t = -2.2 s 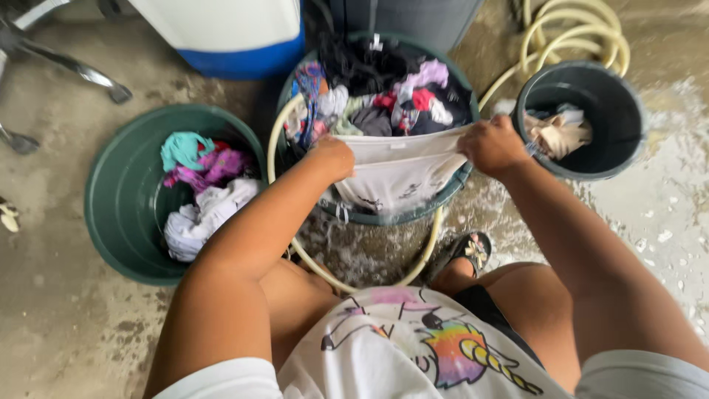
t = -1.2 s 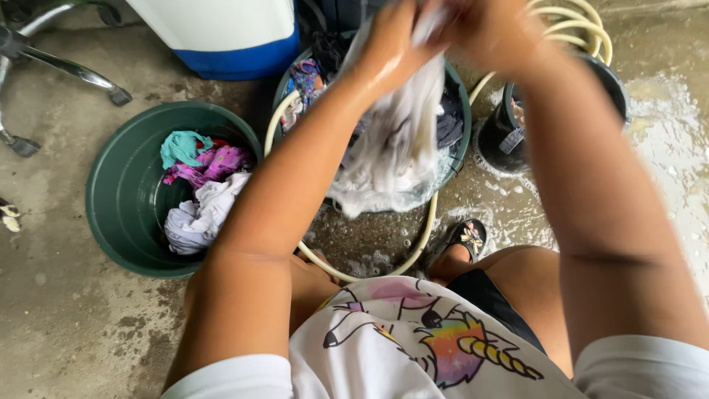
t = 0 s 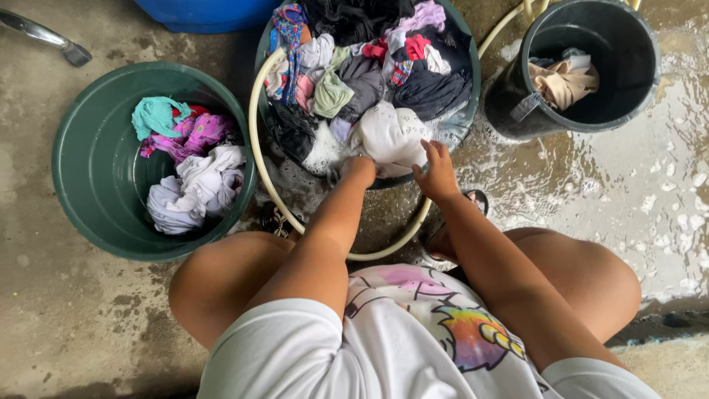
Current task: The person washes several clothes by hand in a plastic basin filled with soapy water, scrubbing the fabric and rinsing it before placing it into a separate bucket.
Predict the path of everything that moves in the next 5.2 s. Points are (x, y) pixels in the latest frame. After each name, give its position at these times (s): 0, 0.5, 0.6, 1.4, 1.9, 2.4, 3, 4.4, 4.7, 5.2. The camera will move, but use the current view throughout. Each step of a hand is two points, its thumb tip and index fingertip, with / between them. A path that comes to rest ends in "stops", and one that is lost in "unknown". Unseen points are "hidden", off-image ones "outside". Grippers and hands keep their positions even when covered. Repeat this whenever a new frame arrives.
white printed garment: (393, 135) (427, 79) (383, 78) (425, 103) (421, 123) (389, 131) (199, 170) (196, 192) stops
gray garment: hidden hidden hidden hidden hidden hidden hidden (395, 170) (414, 118) (370, 167)
left hand: (381, 168)/(370, 164) (454, 4)/(431, 9) outside (374, 92)/(395, 90) (440, 177)/(438, 169) (394, 142)/(382, 122) (231, 164)/(203, 136) (391, 173)/(384, 166) (412, 87)/(414, 76) (377, 129)/(382, 137)
right hand: (413, 167)/(424, 139) (376, 140)/(381, 123) (383, 128)/(380, 115) (497, 86)/(458, 69) (419, 90)/(404, 96) (407, 114)/(403, 106) (403, 173)/(412, 157) (405, 156)/(405, 154) (439, 131)/(413, 124) (373, 148)/(377, 146)

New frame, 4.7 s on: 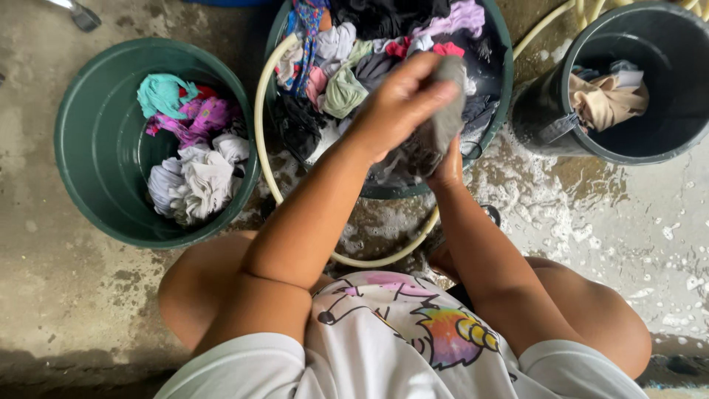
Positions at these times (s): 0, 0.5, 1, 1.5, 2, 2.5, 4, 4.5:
gray garment: (438, 116) (382, 159) (394, 163) (391, 104) (411, 128) (415, 158) (168, 86) (168, 86)
left hand: (442, 92)/(445, 75) (395, 122)/(399, 130) (368, 175)/(364, 171) (367, 59)/(373, 67) (394, 98)/(415, 104) (446, 173)/(441, 154) (408, 190)/(399, 181) (473, 108)/(477, 78)
right hand: (462, 129)/(435, 117) (388, 142)/(393, 140) (391, 177)/(402, 161) (420, 127)/(420, 111) (466, 105)/(426, 99) (424, 131)/(424, 124) (431, 139)/(428, 141) (455, 133)/(434, 109)

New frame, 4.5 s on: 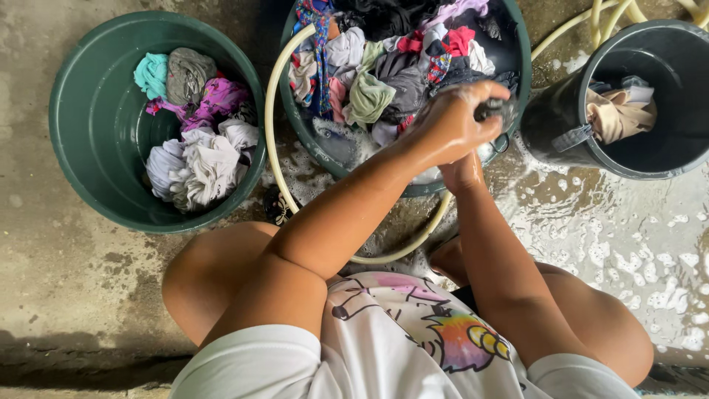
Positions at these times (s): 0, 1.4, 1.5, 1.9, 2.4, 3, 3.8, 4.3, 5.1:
black and pale pink bra: (492, 113) (520, 129) (514, 128) (470, 120) (491, 116) (473, 127) (427, 137) (430, 136) (472, 151)
multicolored patterned garment: hidden hidden hidden (403, 152) (420, 137) (430, 126) (409, 88) (395, 121) (395, 130)
left hand: (499, 122)/(505, 92) (413, 145)/(410, 139) (402, 131)/(406, 125) (402, 90)/(407, 81) (434, 87)/(436, 78) (428, 107)/(422, 99) (412, 70)/(411, 58) (385, 122)/(383, 84) (402, 111)/(396, 107)
right hand: (473, 143)/(452, 117) (586, 96)/(568, 84) (570, 92)/(554, 93) (511, 99)/(495, 95) (534, 93)/(508, 92) (510, 99)/(501, 104) (438, 127)/(448, 112) (425, 126)/(422, 115) (442, 121)/(440, 120)

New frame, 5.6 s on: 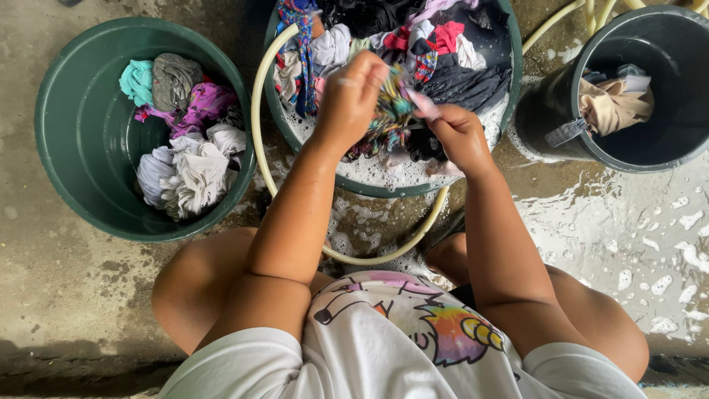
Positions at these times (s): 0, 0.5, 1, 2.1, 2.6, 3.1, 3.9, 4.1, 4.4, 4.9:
black and pale pink bra: (432, 147) (432, 147) (432, 147) (432, 147) (432, 147) (432, 147) (442, 145) (436, 148) (444, 151) (459, 135)
multicolored patterned garment: (390, 109) (390, 119) (404, 130) (411, 130) (389, 95) (402, 128) (387, 129) (382, 156) (395, 162) (408, 171)
left hand: (385, 65)/(383, 75) (392, 75)/(388, 84) (392, 121)/(408, 101) (410, 106)/(404, 106) (357, 59)/(359, 60) (390, 103)/(398, 91) (394, 131)/(389, 115) (380, 191)/(372, 184) (396, 199)/(389, 190) (385, 189)/(381, 181)
right hand: (431, 121)/(420, 117) (416, 133)/(403, 133) (436, 108)/(429, 116) (394, 151)/(405, 130) (405, 140)/(407, 131) (409, 135)/(421, 122) (452, 147)/(474, 123) (406, 173)/(437, 132) (431, 164)/(439, 148) (455, 143)/(466, 133)

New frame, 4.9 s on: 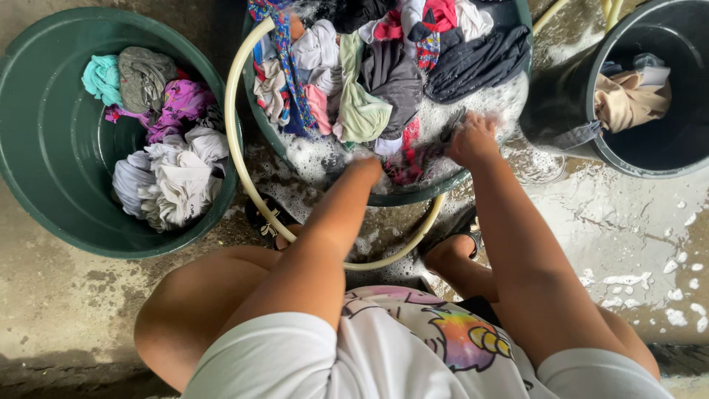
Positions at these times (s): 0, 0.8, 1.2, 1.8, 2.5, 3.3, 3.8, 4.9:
black and pale pink bra: (454, 131) (484, 125) stops
multicolored patterned garment: (401, 164) (416, 122) (385, 134) (411, 142) (416, 122) (406, 140) (420, 129) (439, 110)
left hand: (377, 185)/(372, 176) (401, 49)/(413, 43) (388, 90)/(406, 102) (381, 169)/(375, 155) (382, 94)/(392, 79) (400, 110)/(411, 110) (366, 94)/(363, 100) (433, 56)/(434, 47)
right hand: (449, 136)/(461, 124) (485, 111)/(446, 88) (382, 136)/(398, 125) (401, 167)/(411, 152) (459, 92)/(448, 95) (452, 119)/(452, 114) (518, 109)/(527, 111) (431, 140)/(433, 124)

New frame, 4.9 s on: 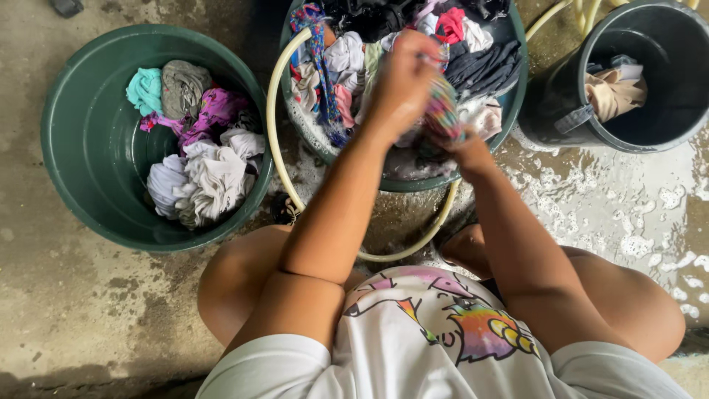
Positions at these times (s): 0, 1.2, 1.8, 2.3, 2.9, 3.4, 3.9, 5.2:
black and pale pink bra: (479, 115) (479, 115) (457, 135) (453, 114) (433, 147) (422, 154) (445, 134) hidden
multicolored patterned garment: (441, 109) (551, 89) (628, 114) stops
left hand: (434, 58)/(434, 52) (447, 116)/(431, 95) (430, 142)/(426, 134) (411, 133)/(414, 131) (409, 150)/(409, 143) (405, 138)/(399, 150) (411, 104)/(439, 114) (415, 153)/(413, 147)
right hand: (434, 141)/(434, 127) (613, 76)/(597, 71) (433, 157)/(449, 141) (475, 129)/(481, 94) (444, 154)/(443, 131) (433, 156)/(431, 142) (447, 142)/(449, 98) unknown

